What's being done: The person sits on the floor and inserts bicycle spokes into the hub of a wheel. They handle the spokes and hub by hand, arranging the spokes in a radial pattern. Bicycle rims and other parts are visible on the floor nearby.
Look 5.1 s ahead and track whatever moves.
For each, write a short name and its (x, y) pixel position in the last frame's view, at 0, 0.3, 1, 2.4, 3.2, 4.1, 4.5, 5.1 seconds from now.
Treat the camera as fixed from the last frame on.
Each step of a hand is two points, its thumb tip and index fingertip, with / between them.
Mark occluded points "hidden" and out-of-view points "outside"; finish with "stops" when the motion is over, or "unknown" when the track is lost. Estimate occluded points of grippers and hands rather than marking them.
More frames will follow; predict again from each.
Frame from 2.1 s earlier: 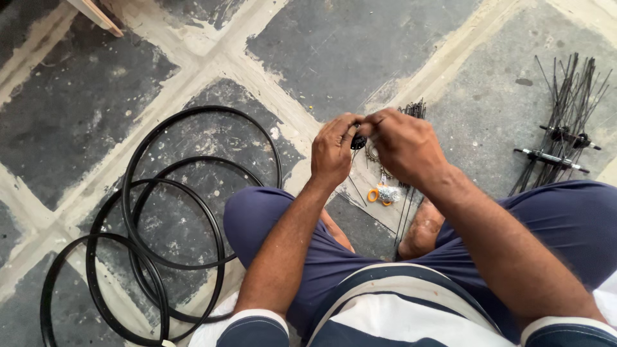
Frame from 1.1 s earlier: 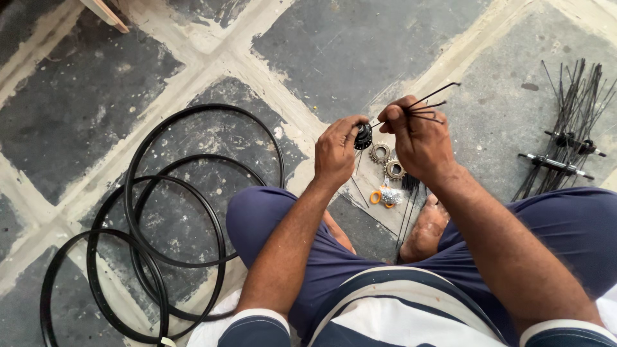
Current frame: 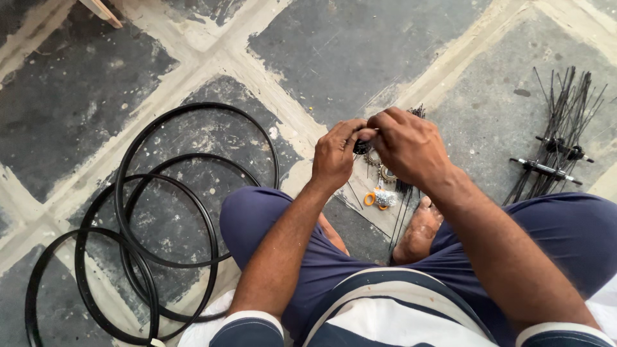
black wheel hub with spokes: (362, 145) (361, 140) (362, 143) (363, 147) (362, 147) (440, 104) (439, 104) (449, 129)
small bunch of black spokes: (384, 130) (424, 117) (482, 112) (445, 87) hidden hidden hidden hidden
left hand: (356, 129)/(364, 120) (355, 129)/(365, 121) (368, 137)/(364, 129) (370, 140)/(364, 133) (368, 139)/(360, 132) (455, 105)/(438, 97) (419, 126)/(407, 115) (408, 112)/(460, 141)
right hand: (366, 132)/(376, 128) (408, 109)/(403, 109) (477, 108)/(453, 122) (423, 86)/(412, 98) (382, 126)/(387, 111) (429, 114)/(422, 90) (454, 82)/(447, 78) (470, 107)/(462, 101)

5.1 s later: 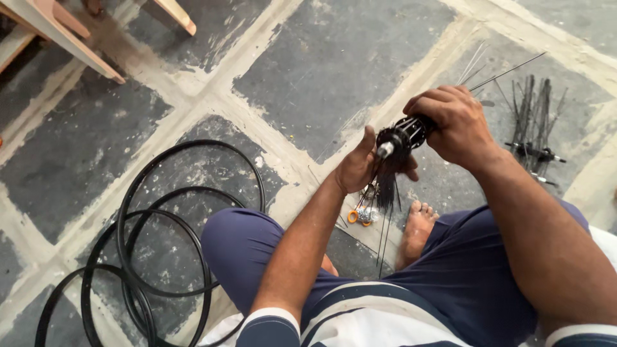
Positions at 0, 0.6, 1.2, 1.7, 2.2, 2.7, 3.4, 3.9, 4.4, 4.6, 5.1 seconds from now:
black wheel hub with spokes: (402, 137) (345, 121) (313, 160) (315, 157) (309, 149) (316, 152) (316, 164) stops
handful of black spokes: hidden hidden hidden hidden hidden (492, 120) (384, 110) (355, 126) (335, 143) (333, 147) (363, 118)
left hand: (364, 125)/(415, 146) (332, 124)/(307, 131) (294, 153)/(287, 154) (292, 151)/(289, 154) (291, 141)/(272, 152) (290, 143)/(277, 149) (287, 150)/(277, 156) (289, 151)/(278, 156) (296, 152)/(279, 156) stops
right hand: (417, 117)/(408, 112) (370, 174)/(379, 141) (382, 171)/(399, 167) (392, 178)/(399, 176) (400, 173)/(406, 171) (491, 112)/(487, 111) (362, 121)/(355, 120) (334, 129)/(330, 132) (323, 153)/(320, 144) (319, 155)/(315, 146) (338, 119)/(333, 116)

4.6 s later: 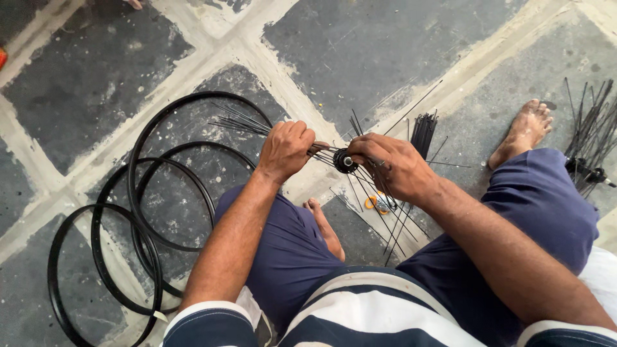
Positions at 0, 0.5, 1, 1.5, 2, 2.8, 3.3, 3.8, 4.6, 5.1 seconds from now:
black wheel hub with spokes: (345, 160) (344, 158) (344, 162) (343, 161) (341, 160) (342, 154) (341, 151) (339, 148) (341, 146) (344, 144)
handful of black spokes: (371, 154) (418, 133) (401, 132) (385, 134) (377, 133) (413, 119) (391, 126) (437, 106) (408, 119) (352, 122)
left hand: (327, 143)/(306, 143) (328, 142)/(302, 143) (328, 146)/(303, 145) (327, 142)/(303, 143) (323, 144)/(302, 143) (322, 139)/(301, 140) (321, 136)/(300, 138) (315, 134)/(297, 138) (319, 131)/(300, 135) (323, 131)/(302, 134)
right hand: (352, 160)/(350, 149) (385, 128)/(380, 121) (370, 134)/(368, 133) (363, 142)/(363, 136) (357, 139)/(356, 135) (386, 118)/(380, 125) (363, 131)/(364, 132) (408, 106)/(397, 110) (381, 119)/(379, 125) (340, 131)/(351, 129)

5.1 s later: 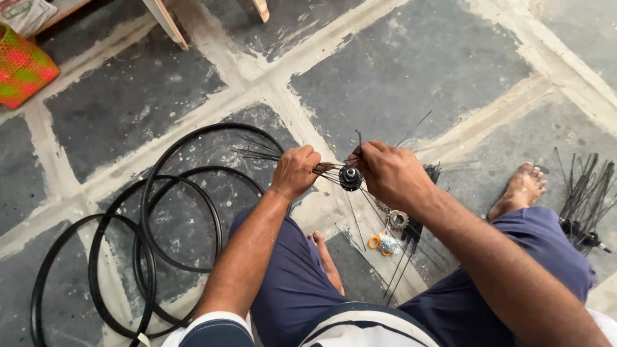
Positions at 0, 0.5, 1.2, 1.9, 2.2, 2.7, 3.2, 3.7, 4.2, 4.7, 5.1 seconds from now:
handful of black spokes: (363, 154) (389, 156) (440, 140) (427, 146) (415, 150) (393, 158) (444, 148) (406, 161) (393, 165) (400, 159) (423, 147)
right hand: (353, 160)/(362, 160) (371, 153)/(370, 149) (413, 135)/(405, 150) (402, 141)/(397, 155) (390, 145)/(388, 158) (372, 149)/(375, 154) (430, 143)/(414, 152) (385, 155)/(380, 167) (372, 160)/(372, 170) (382, 161)/(380, 153) (397, 149)/(399, 140)

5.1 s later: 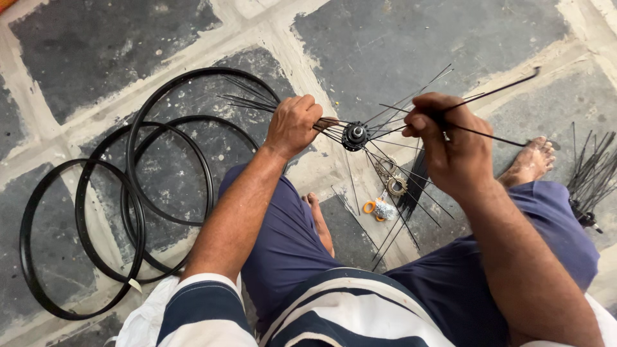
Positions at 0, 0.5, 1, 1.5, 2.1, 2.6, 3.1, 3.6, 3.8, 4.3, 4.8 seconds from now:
black wheel hub with spokes: (355, 135) (357, 134) (355, 128) (398, 105) (444, 116) (396, 86) (394, 140) (408, 140) (406, 151) (359, 144) (353, 141)
handful of black spokes: (448, 113) (371, 107) (439, 109) (531, 113) (484, 125) (444, 156) (539, 104) (522, 96) (479, 61) (475, 136) (380, 134)
left hand: (337, 119)/(314, 120) (337, 116)/(316, 118) (335, 105)/(320, 108) (413, 69)/(378, 59) (485, 68)/(445, 37) (397, 28)/(358, 20) (377, 177)/(367, 134) (415, 182)/(428, 98) (440, 152)/(441, 108) (372, 107)/(361, 104) (360, 110)/(350, 105)
right hand: (418, 113)/(420, 103) (363, 117)/(373, 115) (481, 92)/(470, 86) (517, 89)/(510, 72) (500, 106)/(416, 92) (398, 164)/(393, 156) (493, 131)/(511, 148) (521, 112)/(547, 122) (461, 120)/(506, 123) (429, 117)/(433, 114) (359, 123)/(368, 123)

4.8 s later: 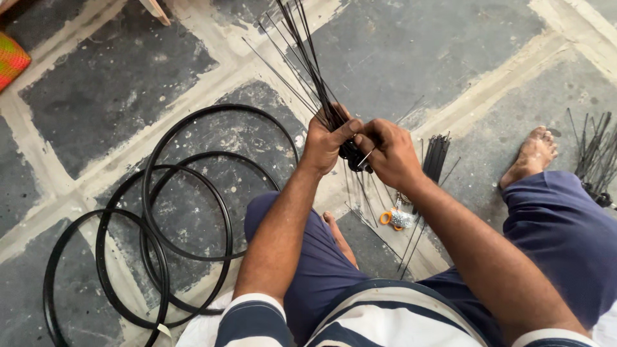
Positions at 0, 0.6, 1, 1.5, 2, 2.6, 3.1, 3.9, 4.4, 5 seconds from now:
black wheel hub with spokes: (355, 154) (339, 150) (339, 150) (341, 152) (342, 160) (348, 160) (350, 160) (348, 161) (345, 163) (350, 161)
handful of black spokes: (380, 145) (403, 187) (446, 183) (400, 141) (357, 101) (457, 185) (424, 191) hidden hidden hidden
left hand: (358, 125)/(348, 121) (309, 101)/(320, 116) (304, 99)/(316, 115) (306, 101)/(319, 115) (328, 103)/(340, 112) (331, 106)/(333, 113) (330, 107)/(334, 116) (330, 109)/(338, 117) (326, 108)/(336, 118) (333, 106)/(341, 115)
right hand: (358, 137)/(367, 135) (397, 177)/(394, 181) (427, 166)/(420, 156) (379, 153)/(381, 149) (344, 129)/(344, 112) (444, 180)/(422, 167) (397, 177)/(388, 171) (443, 145)/(450, 145) (429, 190)/(438, 185) (467, 125)/(459, 125)

